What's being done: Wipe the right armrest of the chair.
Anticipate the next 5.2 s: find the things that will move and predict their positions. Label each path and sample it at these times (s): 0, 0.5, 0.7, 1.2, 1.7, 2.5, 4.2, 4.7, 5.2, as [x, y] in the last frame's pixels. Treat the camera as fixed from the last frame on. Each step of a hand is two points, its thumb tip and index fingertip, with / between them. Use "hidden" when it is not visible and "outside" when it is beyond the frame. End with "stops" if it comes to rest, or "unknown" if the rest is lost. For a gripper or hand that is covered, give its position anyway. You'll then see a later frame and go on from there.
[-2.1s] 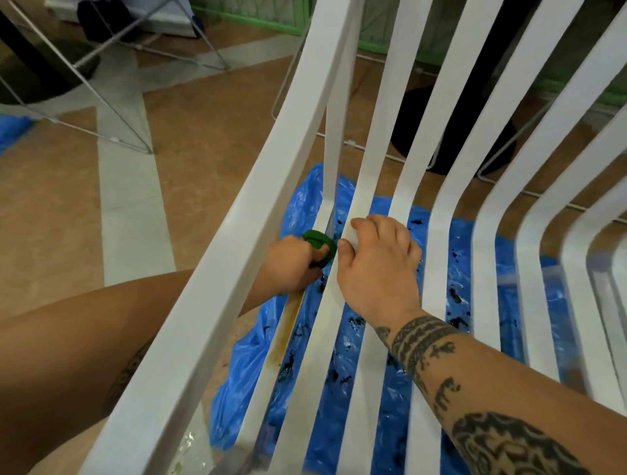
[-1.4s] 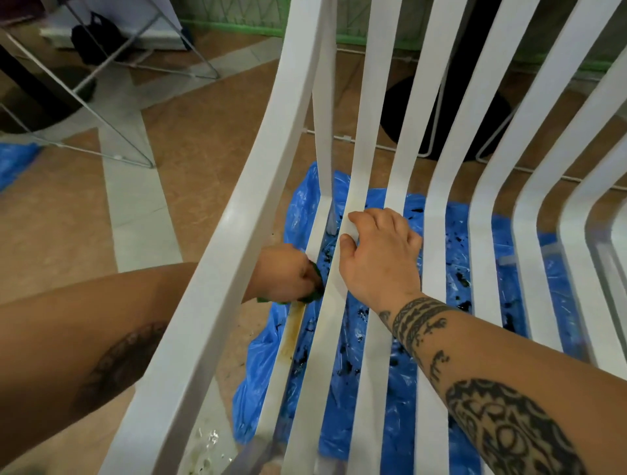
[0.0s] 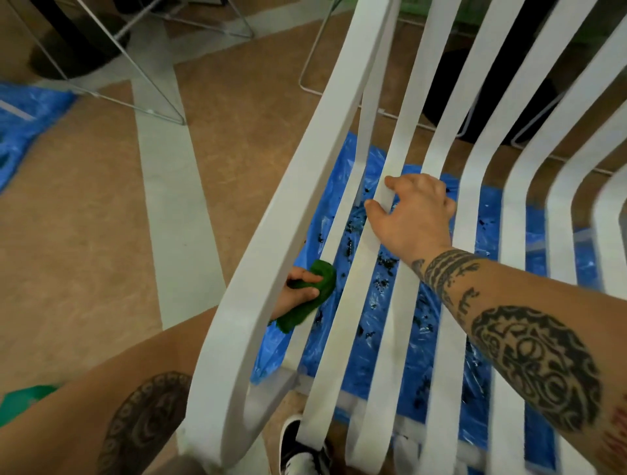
green cloth: [310, 297] [312, 282] [303, 313] [288, 355] [320, 269] [327, 250] [456, 241] [386, 291] [422, 385]
left hand: [317, 290]/[319, 278] [324, 281]/[311, 264] [322, 302]/[312, 305] [319, 352]/[309, 351] [353, 240]/[343, 249] [350, 216]/[340, 224] [358, 248]/[348, 243] [332, 254]/[346, 272] [361, 263]/[356, 267]
right hand: [370, 197]/[389, 176] [371, 196]/[389, 175] [371, 195]/[389, 174] [369, 202]/[386, 182] [372, 191]/[387, 169] [375, 193]/[388, 172] [460, 207]/[463, 192] [390, 264]/[402, 281] [405, 338]/[402, 340]

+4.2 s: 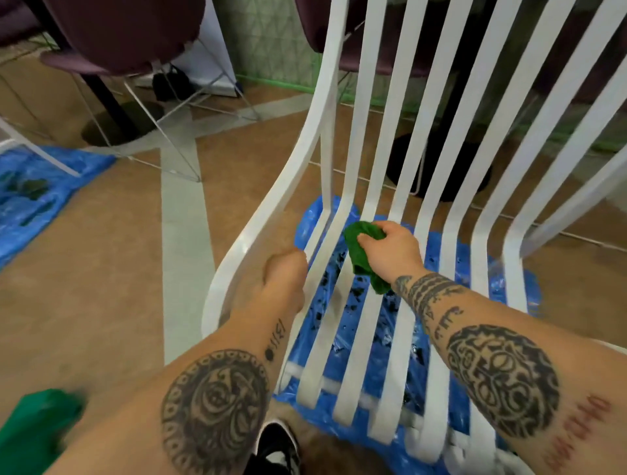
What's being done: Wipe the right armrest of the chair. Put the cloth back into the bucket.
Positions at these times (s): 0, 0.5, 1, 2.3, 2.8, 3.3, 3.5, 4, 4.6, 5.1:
green cloth: [363, 252] [328, 287] [341, 337] hidden hidden hidden hidden hidden [540, 227] outside
left hand: [303, 251]/[301, 253] [293, 262]/[307, 280] [304, 260]/[307, 269] unknown
right hand: [360, 230]/[368, 224] [332, 271]/[337, 279] [329, 305]/[332, 311] unknown

